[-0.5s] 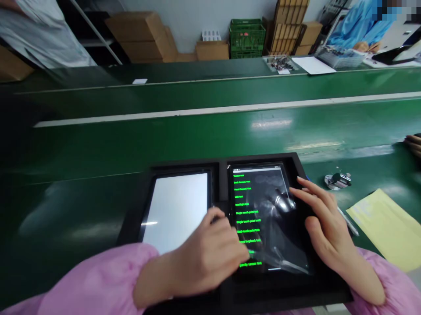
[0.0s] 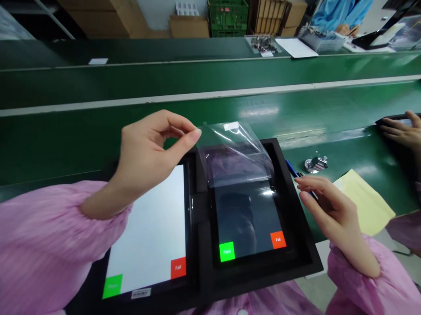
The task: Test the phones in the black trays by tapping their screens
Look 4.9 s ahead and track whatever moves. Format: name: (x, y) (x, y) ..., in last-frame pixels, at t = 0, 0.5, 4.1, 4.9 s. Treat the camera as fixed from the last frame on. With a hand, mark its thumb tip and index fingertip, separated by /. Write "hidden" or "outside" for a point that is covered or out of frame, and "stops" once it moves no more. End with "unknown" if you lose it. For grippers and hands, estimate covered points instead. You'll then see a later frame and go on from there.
black foam tray with two tablets: (201, 220) (201, 220) (201, 220) (213, 217)
clear screen protector film: (236, 155) (229, 154) (250, 202) (250, 202)
clear screen protector film: (153, 232) (153, 232) hidden (160, 136)
left hand: (199, 131)/(197, 133) (194, 135)/(188, 140) (107, 184)/(131, 170) (79, 241)/(115, 217)
right hand: (300, 191)/(293, 184) (282, 201)/(279, 203) unknown

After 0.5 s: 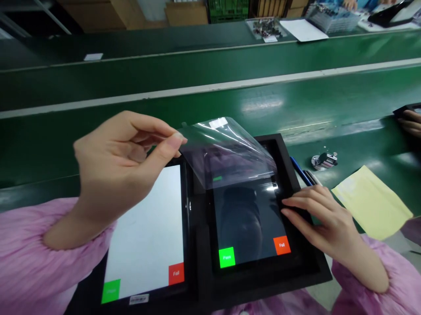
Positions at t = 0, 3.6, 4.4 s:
black foam tray with two tablets: (201, 223) (201, 223) (213, 219)
clear screen protector film: (227, 153) (251, 203) (251, 203)
clear screen protector film: (150, 232) hidden (153, 134)
left hand: (184, 135)/(178, 140) (97, 189)/(123, 173) (76, 245)/(114, 219)

